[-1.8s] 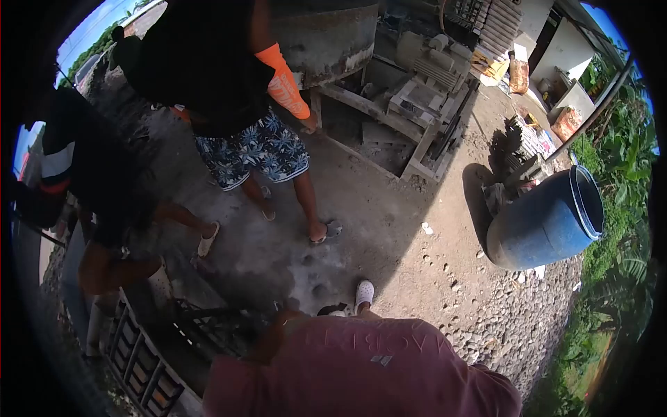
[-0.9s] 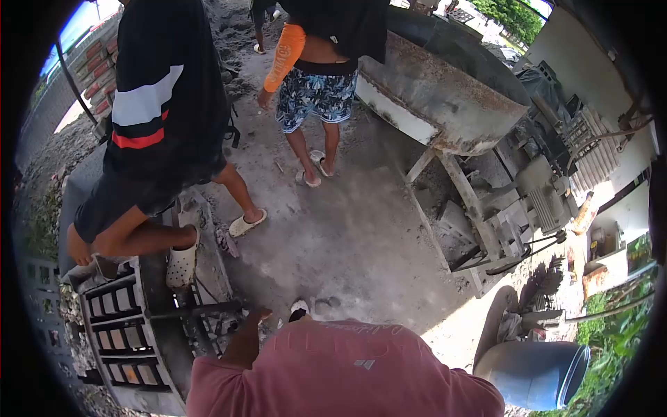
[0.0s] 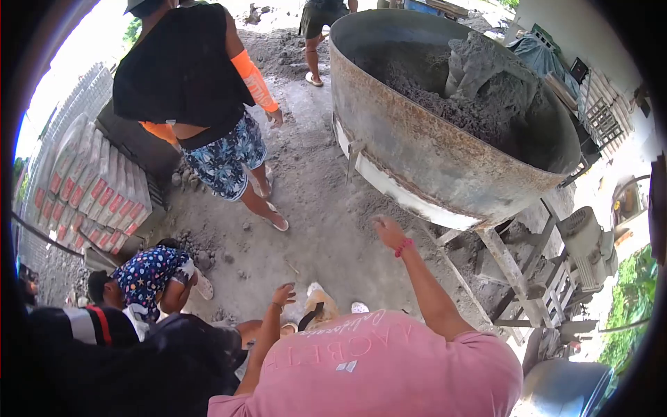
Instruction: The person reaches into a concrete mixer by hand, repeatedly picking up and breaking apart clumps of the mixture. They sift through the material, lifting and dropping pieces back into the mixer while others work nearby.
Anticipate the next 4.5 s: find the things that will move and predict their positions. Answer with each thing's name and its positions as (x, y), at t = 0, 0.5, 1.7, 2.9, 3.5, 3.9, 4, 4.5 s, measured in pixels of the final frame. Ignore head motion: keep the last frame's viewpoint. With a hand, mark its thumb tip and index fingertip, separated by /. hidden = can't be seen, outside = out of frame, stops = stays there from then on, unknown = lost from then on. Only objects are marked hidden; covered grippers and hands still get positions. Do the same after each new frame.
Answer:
left hand: (291, 285)/(294, 282) (290, 151)/(298, 156) (326, 23)/(335, 27) (336, 13)/(337, 11) (344, 12)/(347, 12) (345, 15)/(350, 15) (345, 15)/(350, 15) (338, 18)/(344, 17)
right hand: (377, 226)/(375, 221) (376, 98)/(368, 104) (444, 95)/(452, 100) (464, 63)/(481, 74) (443, 68)/(457, 81) (401, 75)/(412, 82) (405, 72)/(411, 75) (393, 121)/(380, 118)

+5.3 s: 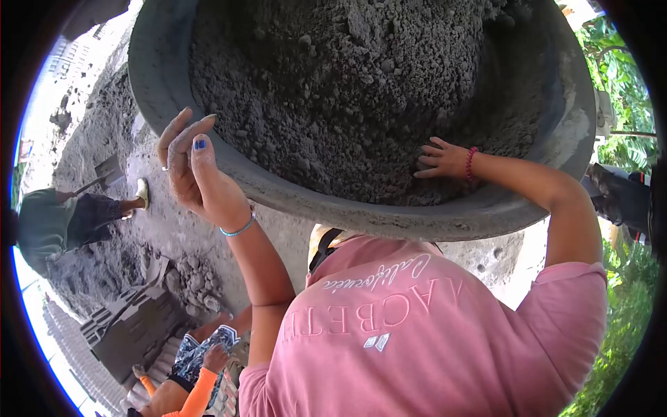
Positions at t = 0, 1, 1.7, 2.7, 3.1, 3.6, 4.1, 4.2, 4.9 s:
rounded grey cement-coated stone: hidden (460, 152) (518, 70) (557, 33) (634, 146) (621, 173) (608, 176) (566, 199) (533, 204)
dark grey cement-coated stone: hidden hidden hidden (382, 112) (567, 163) (555, 34) (516, 85) (463, 181) (436, 184)
left hand: (197, 139)/(206, 115) (203, 126)/(215, 110) (220, 71)/(211, 64) (384, 131)/(386, 112) (599, 164)/(556, 143) (563, 66)/(556, 57) (522, 92)/(545, 58) (483, 149)/(513, 110) (442, 170)/(459, 143)
right hand: (437, 173)/(424, 173) (461, 184)/(448, 172) (517, 71)/(515, 57) (554, 46)/(547, 26) (640, 157)/(632, 122) (619, 189)/(620, 155) (594, 206)/(598, 170) (566, 211)/(570, 172) (537, 207)/(540, 181)

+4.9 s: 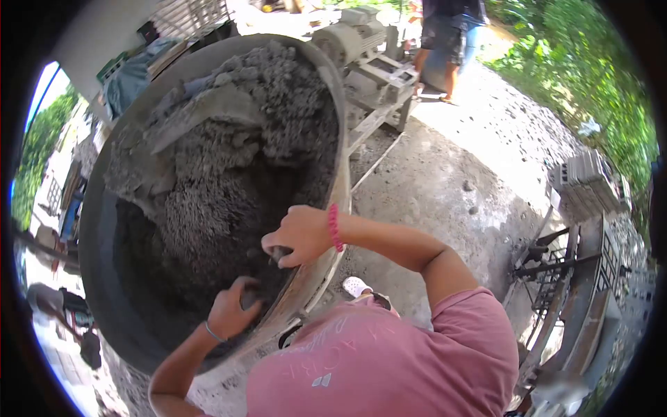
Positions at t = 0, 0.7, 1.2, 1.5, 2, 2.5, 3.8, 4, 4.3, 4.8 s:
rounded grey cement-coated stone: (279, 252) (405, 239) (512, 211) hidden hidden hidden hidden hidden hidden hidden
dark grey cement-coated stone: (251, 298) (399, 218) (506, 199) hidden hidden hidden hidden hidden hidden hidden
left hand: (245, 293)/(240, 274) (364, 216)/(361, 207) (230, 280)/(232, 237) (212, 280)/(208, 272) (185, 321)/(167, 296) (172, 342)/(163, 332) (139, 389)/(133, 386) (137, 398)/(114, 389) (133, 389)/(116, 388) (127, 397)/(119, 391)
right hand: (278, 253)/(272, 237) (410, 223)/(396, 216) (518, 218)/(509, 203) (524, 88)/(502, 67) (273, 226)/(258, 240) (278, 227)/(260, 236) (170, 258)/(166, 244) (163, 252)/(161, 232) (147, 261)/(151, 236) (162, 194)/(171, 177)

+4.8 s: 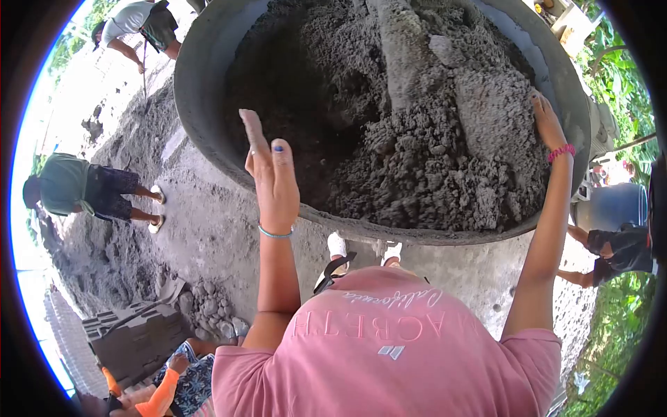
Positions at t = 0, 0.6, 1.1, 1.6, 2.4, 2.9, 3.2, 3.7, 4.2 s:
small grey concrete lump: hidden hidden hidden hidden hidden hidden hidden (367, 205) (359, 159)
left hand: (280, 143)/(241, 118) (221, 207)/(192, 170) (233, 202)/(214, 158) (246, 201)/(222, 160) (241, 203)/(223, 157) (244, 210)/(229, 165) (245, 213)/(235, 165) (245, 201)/(249, 157) (224, 158)/(227, 126)
right hand: (534, 96)/(532, 89) (511, 131)/(510, 125) (513, 134)/(509, 128) (510, 137)/(508, 129) (515, 136)/(509, 128) (362, 159)/(345, 157) (317, 186)/(307, 187) (366, 194)/(359, 186) (359, 165)/(350, 160)

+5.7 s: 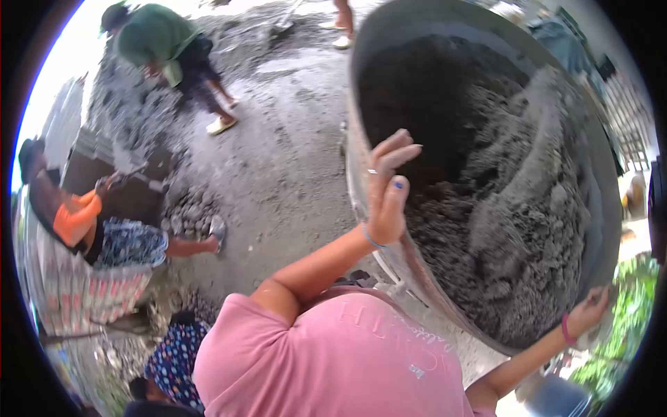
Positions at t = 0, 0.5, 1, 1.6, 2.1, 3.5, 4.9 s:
small grey concrete lump: (598, 303) (580, 224) hidden hidden hidden (594, 239) (628, 162)
bunch of rough grey concrete lumps: hidden hidden hidden hidden hidden (443, 94) (425, 161)
left hand: (398, 179)/(414, 150) (403, 135)/(425, 130) (449, 189)/(456, 174) (433, 186)/(460, 191) (444, 210)/(434, 186) (442, 95)/(443, 85) (415, 199)/(400, 166)
right hand: (594, 293)/(605, 285) (581, 219)/(586, 210) (572, 226)/(571, 217) (588, 243)/(590, 236) (592, 244)/(593, 237) (594, 236)/(595, 227) (625, 162)/(623, 146)

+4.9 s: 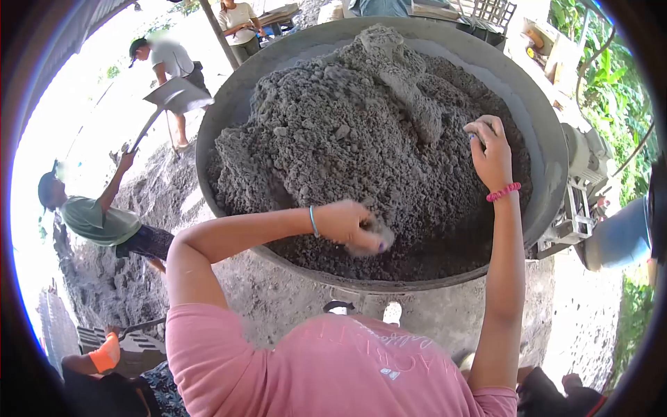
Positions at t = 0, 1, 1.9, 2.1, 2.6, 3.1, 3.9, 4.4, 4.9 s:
small grey concrete lump: (478, 136) (412, 180) (355, 242) (424, 302) (512, 373) (467, 380) (460, 372) (470, 369) hidden
bunch of rough grey concrete lumps: (370, 238) (250, 202) hidden hidden (511, 359) (465, 370) (459, 363) (471, 362) hidden
large angular grey concrete lump: hidden hidden hidden hidden hidden hidden hidden (320, 272) (331, 281)
left hand: (376, 260)/(361, 245) (252, 189)/(263, 192) (358, 253)/(369, 202) (414, 269)/(415, 229) (272, 225)/(258, 222) (259, 230)/(252, 217) (259, 232)/(254, 216) (311, 268)/(313, 257) (329, 275)/(321, 267)
right hand: (477, 137)/(470, 130) (408, 189)/(402, 177) (384, 244)/(368, 226) (462, 260)/(447, 237) (521, 369)/(523, 352) (473, 379)/(474, 371) (471, 371)/(470, 364) (485, 374)/(484, 370) (595, 359)/(608, 338)

